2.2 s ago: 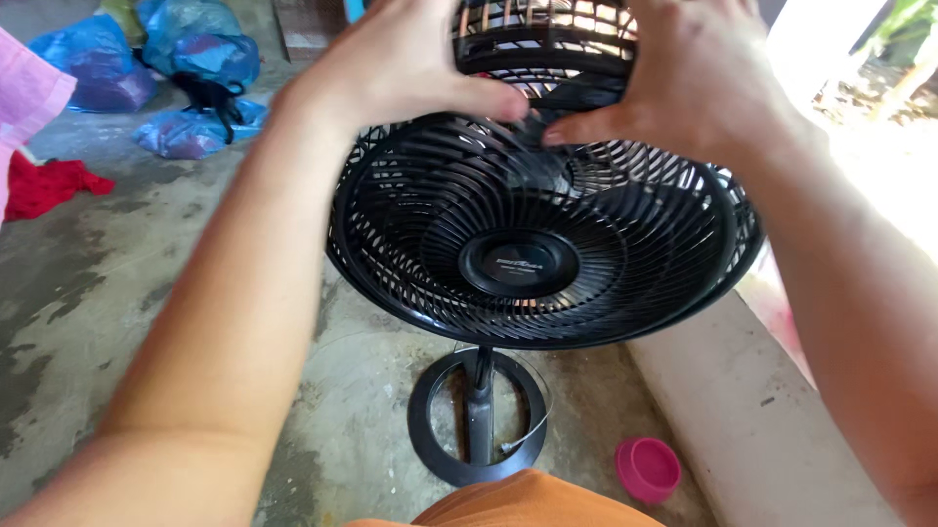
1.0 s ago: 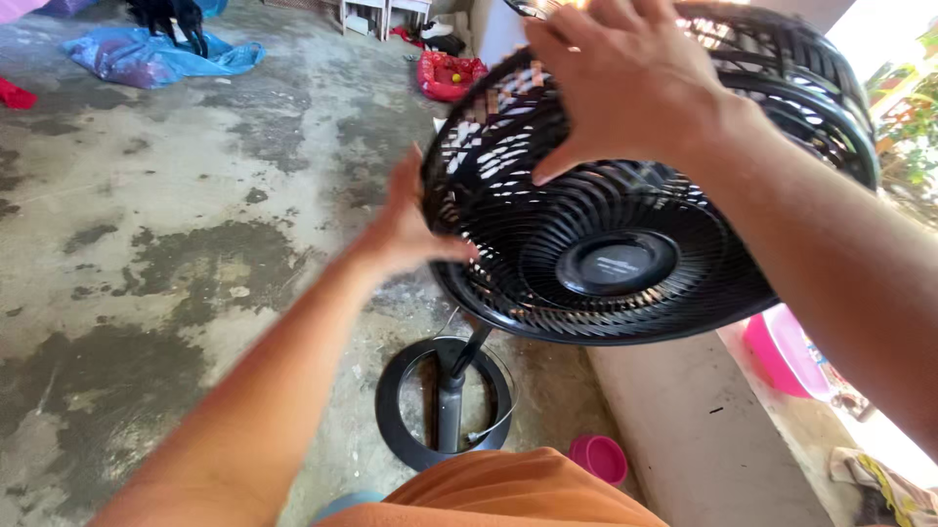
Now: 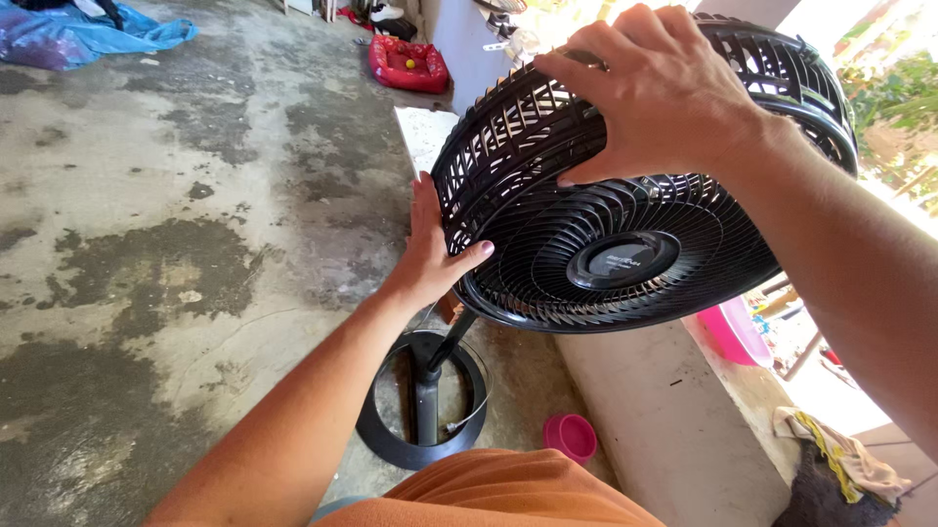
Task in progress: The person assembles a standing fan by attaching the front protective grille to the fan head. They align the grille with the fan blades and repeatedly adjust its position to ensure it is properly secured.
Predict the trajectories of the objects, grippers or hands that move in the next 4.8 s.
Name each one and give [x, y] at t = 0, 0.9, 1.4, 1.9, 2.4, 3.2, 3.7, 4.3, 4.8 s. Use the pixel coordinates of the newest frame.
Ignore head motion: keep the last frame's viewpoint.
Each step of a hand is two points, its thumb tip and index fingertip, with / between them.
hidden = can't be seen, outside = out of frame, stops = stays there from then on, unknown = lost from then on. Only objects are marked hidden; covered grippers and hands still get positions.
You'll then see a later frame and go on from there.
black round front fan grille: [630, 212] [631, 212] [623, 211] [635, 213] [657, 218] [659, 218] [661, 216] [652, 232] [652, 228]
left hand: [491, 247]/[428, 172] [509, 240]/[444, 142] [516, 236]/[451, 109] [526, 235]/[461, 124] [512, 216]/[460, 110] [523, 221]/[449, 117] [515, 221]/[453, 120] [497, 247]/[439, 170] [496, 242]/[440, 165]
right hand: [570, 185]/[541, 64] [572, 188]/[554, 55] [567, 189]/[538, 55] [562, 213]/[512, 78] [546, 207]/[499, 106] [536, 220]/[504, 68] [539, 215]/[518, 101] [527, 231]/[486, 102] [516, 222]/[484, 146]

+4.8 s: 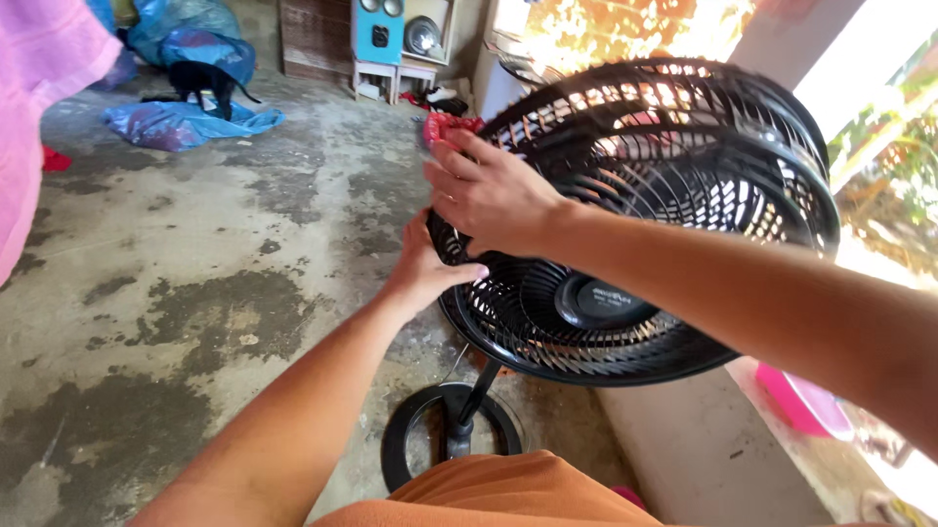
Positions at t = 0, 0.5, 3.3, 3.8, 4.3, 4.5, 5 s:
black round front fan grille: [623, 261] [620, 255] [658, 261] [652, 264] stops
left hand: [483, 274]/[432, 205] [480, 276]/[436, 207] [661, 196]/[715, 71] unknown
right hand: [484, 253]/[450, 185] [719, 218]/[811, 134] [745, 196]/[835, 132] unknown

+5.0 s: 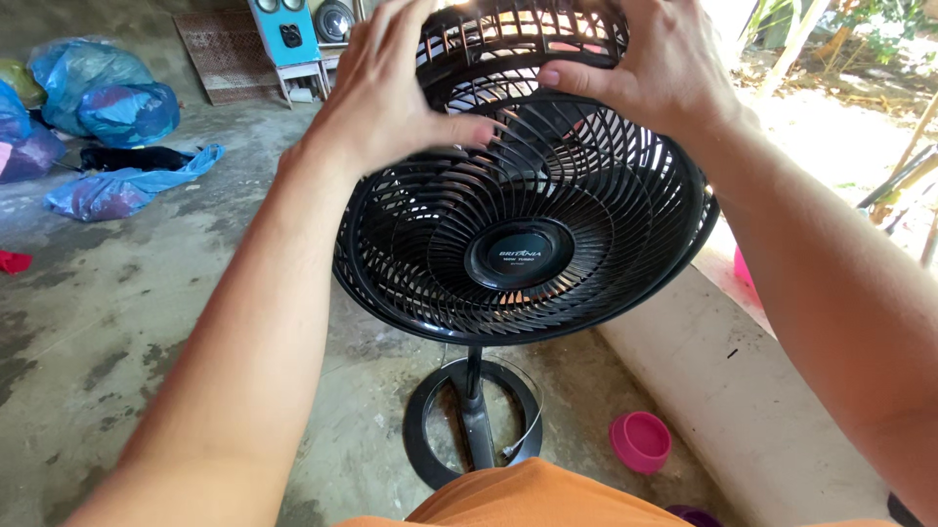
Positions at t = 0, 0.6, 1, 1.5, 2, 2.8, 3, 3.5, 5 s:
black round front fan grille: [523, 208] [511, 199] [499, 195] [495, 198] [493, 199] [483, 197] [485, 198] [491, 198] [497, 192]
left hand: [477, 150]/[436, 5] [432, 151]/[360, 47] [377, 233]/[302, 152] [369, 250]/[299, 173] [383, 246]/[290, 155] [386, 230]/[305, 142] [384, 228]/[302, 149] [386, 240]/[317, 189] [385, 241]/[331, 200]
right hand: [552, 83]/[586, 11] [572, 71]/outside [572, 66]/outside [594, 64]/[624, 2] [582, 70]/[615, 1] [578, 77]/[606, 9] [588, 77]/[614, 13] [585, 75]/[615, 7] [361, 220]/[315, 124]

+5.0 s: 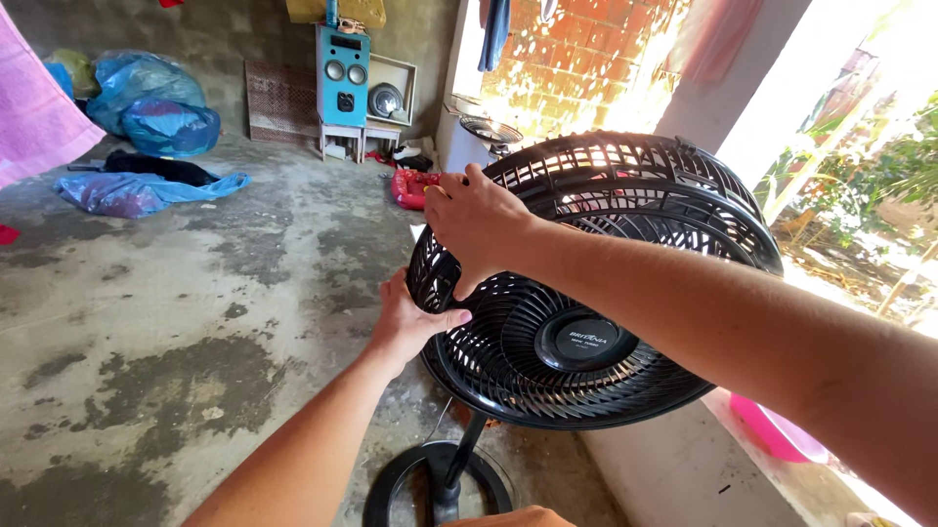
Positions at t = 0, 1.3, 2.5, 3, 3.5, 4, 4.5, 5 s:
black round front fan grille: [589, 300] [591, 301] [630, 310] [615, 304] [625, 309] [652, 302] [666, 297] [670, 294]
left hand: [468, 319]/[423, 271] [467, 351]/[453, 318] unknown
right hand: [469, 299]/[453, 211] [473, 308]/[461, 209] [667, 246]/[709, 192] [750, 293]/[786, 249] [729, 302]/[779, 253] [736, 348]/[752, 300] [703, 340]/[758, 304] [715, 338]/[755, 312]

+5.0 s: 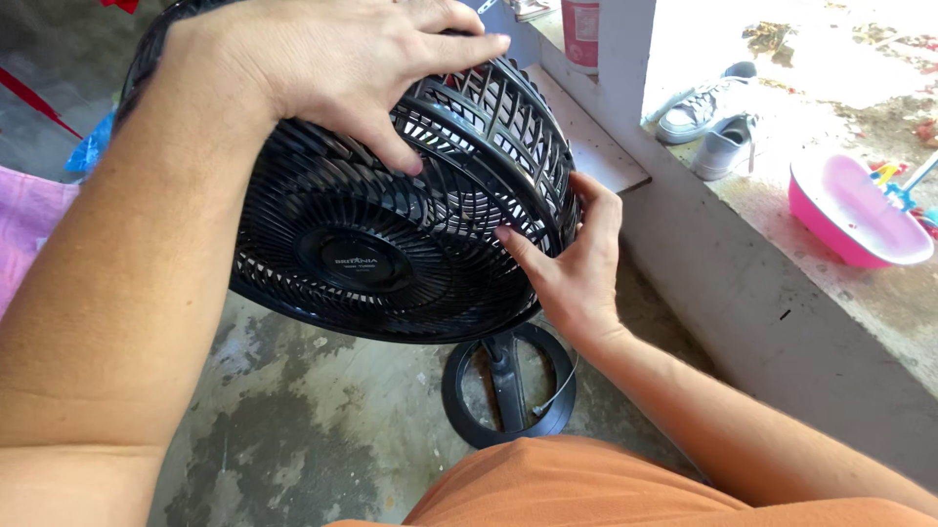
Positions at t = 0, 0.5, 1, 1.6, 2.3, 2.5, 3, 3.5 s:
left hand: [410, 164]/[500, 34] [409, 164]/[498, 63] [440, 202]/[520, 74] [482, 221]/[549, 130] [484, 234]/[565, 169] [485, 229]/[562, 162] [486, 220]/[566, 151] [491, 216]/[558, 156]
right hand: [500, 232]/[576, 169] [499, 237]/[579, 160] [502, 241]/[580, 163] [507, 256]/[579, 173] [593, 172]/[574, 187] [602, 183]/[596, 184] [584, 184]/[590, 180] [587, 183]/[585, 187]

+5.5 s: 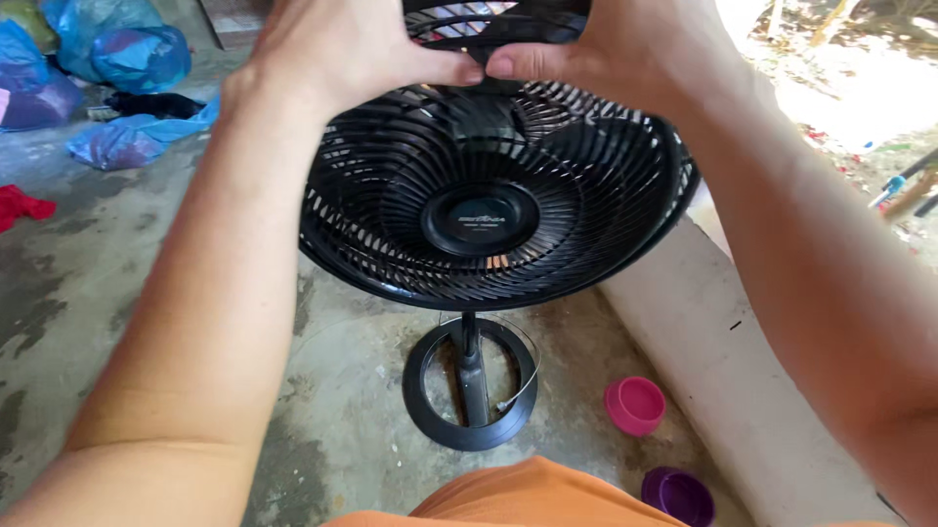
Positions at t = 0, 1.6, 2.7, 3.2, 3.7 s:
black round front fan grille: hidden [455, 159] [470, 152] [473, 164] [484, 167]

